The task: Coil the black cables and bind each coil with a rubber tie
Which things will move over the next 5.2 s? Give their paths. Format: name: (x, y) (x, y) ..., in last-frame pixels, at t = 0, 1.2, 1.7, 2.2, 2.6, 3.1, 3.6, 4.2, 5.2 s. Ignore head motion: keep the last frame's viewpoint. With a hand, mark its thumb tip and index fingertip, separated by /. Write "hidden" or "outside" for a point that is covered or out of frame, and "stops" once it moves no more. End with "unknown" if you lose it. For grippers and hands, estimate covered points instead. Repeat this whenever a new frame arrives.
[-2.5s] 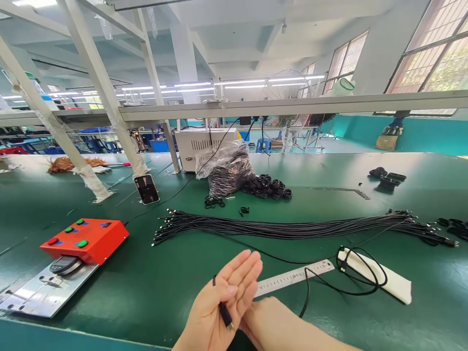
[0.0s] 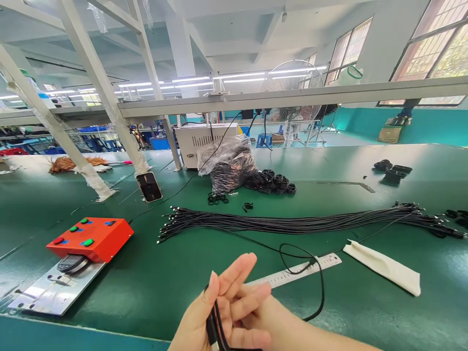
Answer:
black cable: (215, 327) (219, 330) (177, 324) (200, 289) (223, 323) (206, 298) (215, 300) (226, 311) (232, 281)
left hand: (216, 269)/(242, 258) (224, 291)/(246, 320) (184, 275)/(200, 244) (194, 260)/(204, 244) (228, 280)/(256, 296) (202, 264)/(217, 249) (220, 277)/(227, 303) (229, 289)/(240, 280) (238, 269)/(248, 260)
right hand: (228, 289)/(219, 305) (228, 290)/(235, 296) (239, 272)/(235, 281) (245, 332)/(254, 334) (231, 262)/(238, 269) (240, 333)/(248, 339) (236, 274)/(229, 287) outside/(213, 293) (225, 308)/(226, 285)

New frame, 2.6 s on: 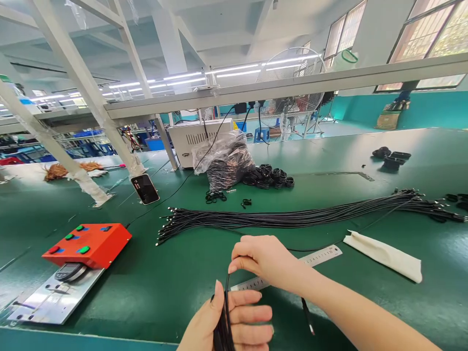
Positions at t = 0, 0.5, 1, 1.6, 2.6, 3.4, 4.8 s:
black cable: (223, 324) (206, 298) (214, 301) (227, 311) (231, 281) (247, 245) (251, 244)
left hand: (227, 279)/(255, 294) (200, 266)/(215, 249) (218, 277)/(226, 303) (228, 288)/(240, 278) (237, 268)/(246, 258) (248, 243)/(262, 238) (248, 238)/(251, 242)
right hand: (230, 261)/(237, 268) (242, 331)/(250, 336) (235, 274)/(228, 287) outside/(213, 293) (225, 309)/(225, 285) (237, 253)/(247, 263) (246, 245)/(246, 247)

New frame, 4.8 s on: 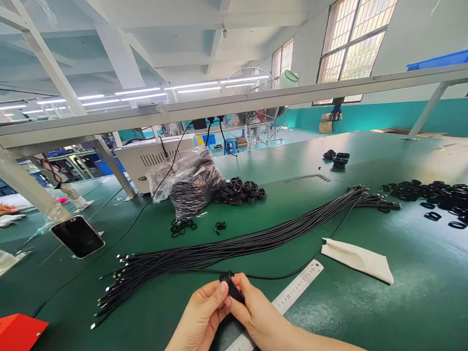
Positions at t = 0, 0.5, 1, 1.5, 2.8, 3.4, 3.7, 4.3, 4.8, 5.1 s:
black cable: (231, 289) (229, 291) (232, 302) (230, 301) (231, 302) (205, 276) (206, 279) (208, 283) (213, 283) (218, 284)
black rubber tie: (220, 227) (220, 227) (220, 227) (220, 227) (220, 227) (219, 229) (215, 245) (225, 273) (225, 278) (238, 283)
left hand: (227, 281)/(232, 286) (223, 276)/(229, 272) (231, 278)/(237, 277) (233, 280)/(238, 280) (241, 308)/(242, 301) (218, 266)/(215, 273) unknown
right hand: (225, 293)/(227, 293) (224, 303)/(222, 280) (238, 291)/(240, 300) (233, 293)/(240, 307) (239, 292)/(224, 282) (223, 231)/(218, 227) (219, 243)/(220, 248) (232, 274)/(230, 277) (226, 277)/(232, 285) (238, 286)/(238, 286)

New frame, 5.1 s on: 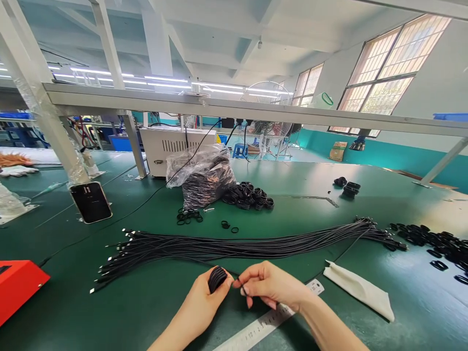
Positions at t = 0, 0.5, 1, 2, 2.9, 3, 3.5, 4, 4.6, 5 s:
black cable: (217, 279) (222, 285) (215, 280) (224, 282) (227, 283) (227, 282) (230, 286) (231, 285) (232, 291) (229, 285)
left hand: (230, 277)/(229, 287) (229, 292)/(233, 286) unknown
right hand: (239, 285)/(237, 285) (224, 293)/(228, 276) (213, 308)/(211, 316) (233, 281)/(234, 285) (233, 294)/(240, 298) (236, 287)/(243, 291) (235, 274)/(239, 282) (235, 281)/(241, 291) (233, 288)/(244, 297) (235, 279)/(238, 286)

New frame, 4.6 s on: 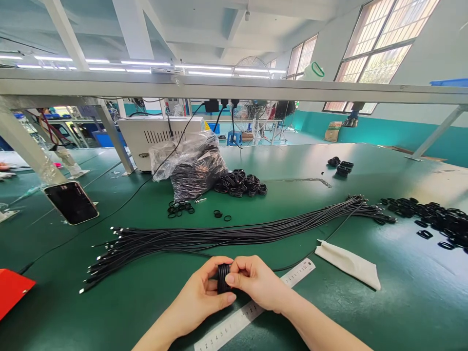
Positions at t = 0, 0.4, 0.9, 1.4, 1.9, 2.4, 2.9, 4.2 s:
left hand: (236, 296)/(233, 261) (226, 271)/(227, 249) (223, 265)/(228, 250) (230, 278)/(230, 252) (233, 292)/(230, 253) (236, 304)/(240, 264) (225, 290)/(227, 249) (236, 292)/(231, 252)
right hand: (224, 276)/(236, 282) (225, 267)/(230, 272) (220, 283)/(233, 284) (221, 302)/(238, 293) (226, 295)/(235, 291) (224, 274)/(227, 287) (238, 246)/(235, 264) (226, 265)/(239, 274)

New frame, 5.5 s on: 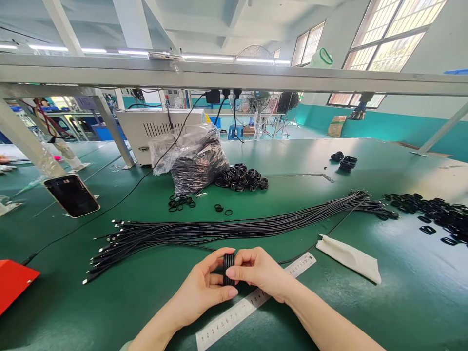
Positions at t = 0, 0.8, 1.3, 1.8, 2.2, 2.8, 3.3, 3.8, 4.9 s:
black cable: (230, 269) (230, 273) (223, 269) (219, 270) (224, 267) (222, 268) (214, 280) (229, 263) (227, 270)
left hand: (237, 291)/(233, 248) (238, 290)/(236, 253) (228, 278)/(231, 253) (222, 279)/(224, 245) (234, 282)/(231, 250) (231, 287)/(230, 251) (214, 293)/(220, 250) (225, 274)/(226, 238) (234, 287)/(231, 247)
right hand: (226, 270)/(240, 276) (222, 263)/(241, 274) (216, 311)/(217, 248) (231, 263)/(224, 262) (228, 274)/(234, 280) (236, 265)/(243, 273) (232, 264)/(232, 264) (236, 251)/(241, 264) (233, 265)/(238, 273)

